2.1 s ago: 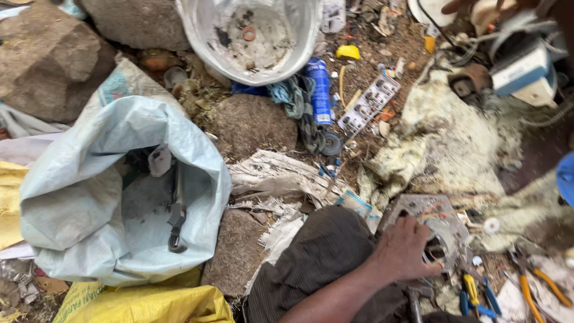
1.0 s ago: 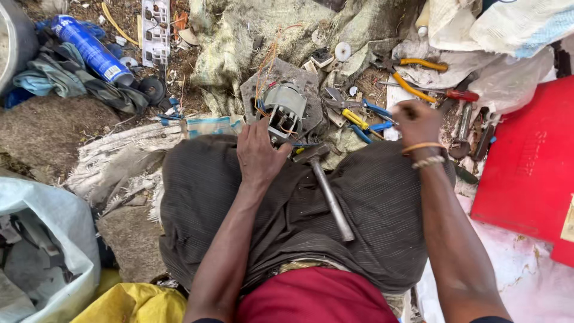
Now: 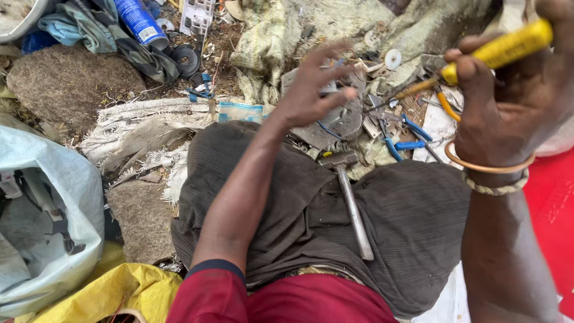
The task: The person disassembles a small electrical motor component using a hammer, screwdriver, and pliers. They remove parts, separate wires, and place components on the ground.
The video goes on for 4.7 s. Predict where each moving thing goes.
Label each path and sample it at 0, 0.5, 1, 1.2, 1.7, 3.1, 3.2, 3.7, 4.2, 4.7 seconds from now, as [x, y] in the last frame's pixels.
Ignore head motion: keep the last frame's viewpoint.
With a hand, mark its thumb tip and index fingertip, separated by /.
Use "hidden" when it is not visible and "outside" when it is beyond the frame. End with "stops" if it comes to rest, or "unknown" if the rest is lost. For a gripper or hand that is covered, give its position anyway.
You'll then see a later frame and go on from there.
yellow-handled screwdriver: [457, 70] [389, 27] [393, 24] [391, 34] [409, 46] [403, 42] [396, 42] [401, 31] [413, 29] [409, 33]
gray metal motor housing: [334, 94] [338, 92] [341, 91] [340, 90] [338, 91] [341, 92] [341, 91] [347, 86] [340, 89] [340, 90]
left hand: [351, 100]/[355, 75] [367, 105]/[371, 95] [370, 102]/[369, 95] [369, 102]/[369, 96] [372, 108]/[370, 99] [374, 109]/[371, 100] [374, 107]/[370, 99] [379, 99]/[376, 91] [351, 101]/[364, 82] [347, 112]/[349, 103]
right hand: [467, 79]/[528, 32] [397, 41]/[414, 4] [398, 39]/outside outside/[435, 6] [490, 3]/[440, 23] [474, 0]/[436, 32] outside/[438, 21] outside/[422, 3] [383, 56]/[392, 41] [383, 58]/[387, 43]

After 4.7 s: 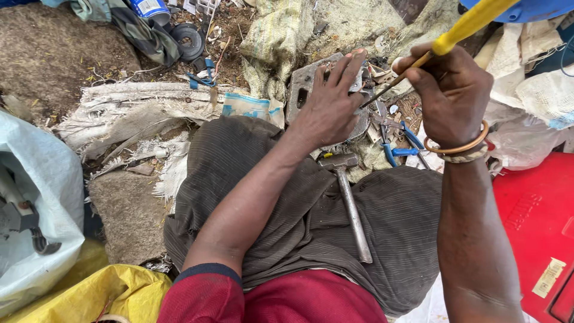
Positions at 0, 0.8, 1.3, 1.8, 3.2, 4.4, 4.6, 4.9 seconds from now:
yellow-handled screwdriver: [439, 48] [432, 42] [480, 136] [451, 126] [447, 126] stops
gray metal motor housing: [345, 92] [342, 89] [340, 85] [330, 81] stops
motor stator with bracket and wires: hidden hidden [345, 75] [333, 65] [326, 63] stops
left hand: [350, 115]/[352, 106] [362, 113]/[351, 105] [355, 97]/[344, 102] [347, 94]/[337, 91] [345, 91]/[336, 94] stops
right hand: [406, 68]/[412, 53] [395, 64]/[403, 49] [440, 143]/[452, 134] [422, 136]/[432, 126] stops

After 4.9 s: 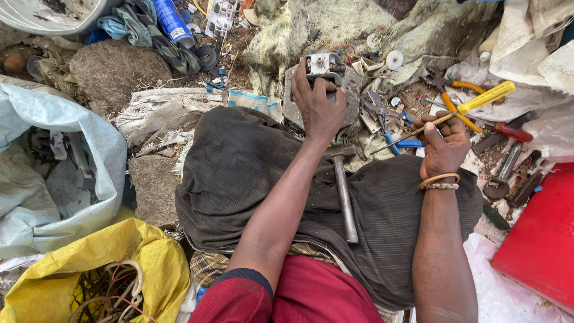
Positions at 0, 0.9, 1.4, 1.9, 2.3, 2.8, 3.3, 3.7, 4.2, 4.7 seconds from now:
left hand: [342, 90]/[332, 91] [343, 89]/[332, 93] [340, 89]/[331, 93] [339, 87]/[331, 94] [339, 87]/[330, 93] [340, 90]/[328, 92] [340, 89]/[329, 93] [342, 89]/[328, 95] [344, 86]/[329, 94] [328, 87]/[324, 88]

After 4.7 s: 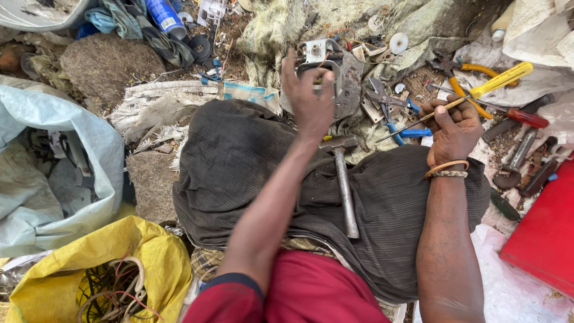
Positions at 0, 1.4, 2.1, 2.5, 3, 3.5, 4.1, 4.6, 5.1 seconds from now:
yellow-handled screwdriver: [466, 97] [475, 128] stops
steel hammer: [345, 185] [351, 181] [354, 125] [336, 109] [368, 97] [354, 176] [353, 177] [354, 160] [353, 106]
gray metal motor housing: [319, 68] [319, 84] [331, 84] [325, 84] [314, 84] [314, 84] [309, 79] [336, 81] [340, 83]
motor stator with bracket and wires: [316, 52] [325, 89] [318, 101] [314, 101] [298, 106] [243, 53] [248, 52] stops
small round metal coupler: hidden hidden hidden hidden hidden hidden [317, 71] [349, 72] [348, 76]
left hand: [327, 75]/[323, 76] [329, 100]/[318, 76] [321, 93]/[302, 100] [322, 95]/[300, 101] [303, 107]/[283, 106] [286, 60]/[263, 47] [330, 102]/[305, 62] [345, 114]/[324, 58] [347, 112]/[329, 58]
right hand: [439, 105]/[449, 97] [353, 185]/[366, 167] [355, 149]/[386, 122] [352, 128]/[365, 97] [370, 119]/[398, 92] [352, 167]/[355, 154] [350, 166]/[360, 153] [364, 170]/[389, 148] [366, 122]/[376, 103]

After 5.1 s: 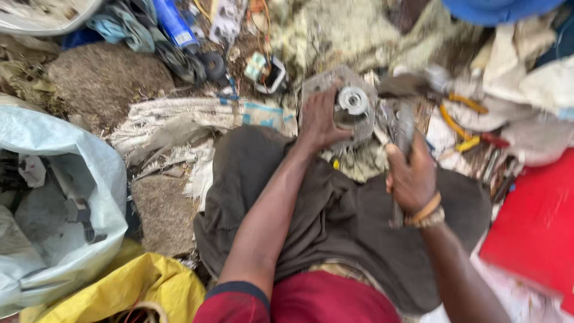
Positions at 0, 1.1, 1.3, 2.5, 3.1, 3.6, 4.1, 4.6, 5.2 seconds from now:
steel hammer: [404, 135] [363, 206] [364, 206] [360, 199] [424, 178] [433, 112] [432, 117] [386, 143] [359, 185]
gray metal motor housing: [350, 106] [287, 19] [287, 19] [335, 124] [369, 92] [375, 96] [377, 99] [376, 105] [365, 98]
dark motor rotor with shaft: hidden hidden [359, 56] [318, 51] stops
small round metal coupler: [353, 100] hidden hidden [337, 125] [375, 86] [379, 90] [382, 94] [373, 98] [362, 103]
left hand: [351, 132]/[336, 81] [350, 113]/[348, 109] [355, 39]/[344, 35] [342, 153]/[334, 99] [370, 122]/[359, 59] [368, 127]/[365, 68] [369, 132]/[368, 71] [370, 130]/[367, 76] [365, 126]/[355, 68]
right hand: [391, 145]/[395, 128] [352, 198]/[352, 201] [353, 199]/[351, 200] [349, 186]/[347, 189] [404, 187]/[411, 173] [426, 129]/[416, 130] [413, 138]/[407, 142] [377, 147]/[376, 163] [356, 183]/[364, 172]

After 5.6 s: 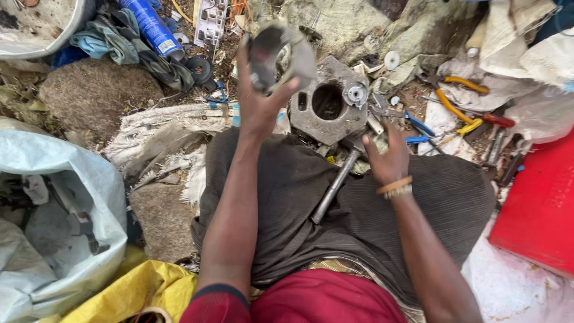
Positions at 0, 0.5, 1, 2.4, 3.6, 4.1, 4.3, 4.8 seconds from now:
gray metal motor housing: [281, 58] [287, 53] [289, 54] [334, 111] hidden hidden hidden hidden
small round metal coupler: [356, 93] [393, 94] [398, 90] stops
left hand: [296, 86]/[250, 45] [292, 69]/[254, 48] [293, 70]/[257, 47] [274, 147]/[259, 129] [283, 143]/[270, 124] [272, 142]/[259, 123] [260, 139]/[250, 125] [271, 76]/[271, 69]
right hand: [363, 138]/[384, 119] [372, 101]/[381, 97] [328, 119]/[333, 122] [330, 91]/[328, 91] [334, 103]/[324, 100] [251, 84]/[246, 70] [344, 142]/[344, 136] [404, 107]/[415, 100]

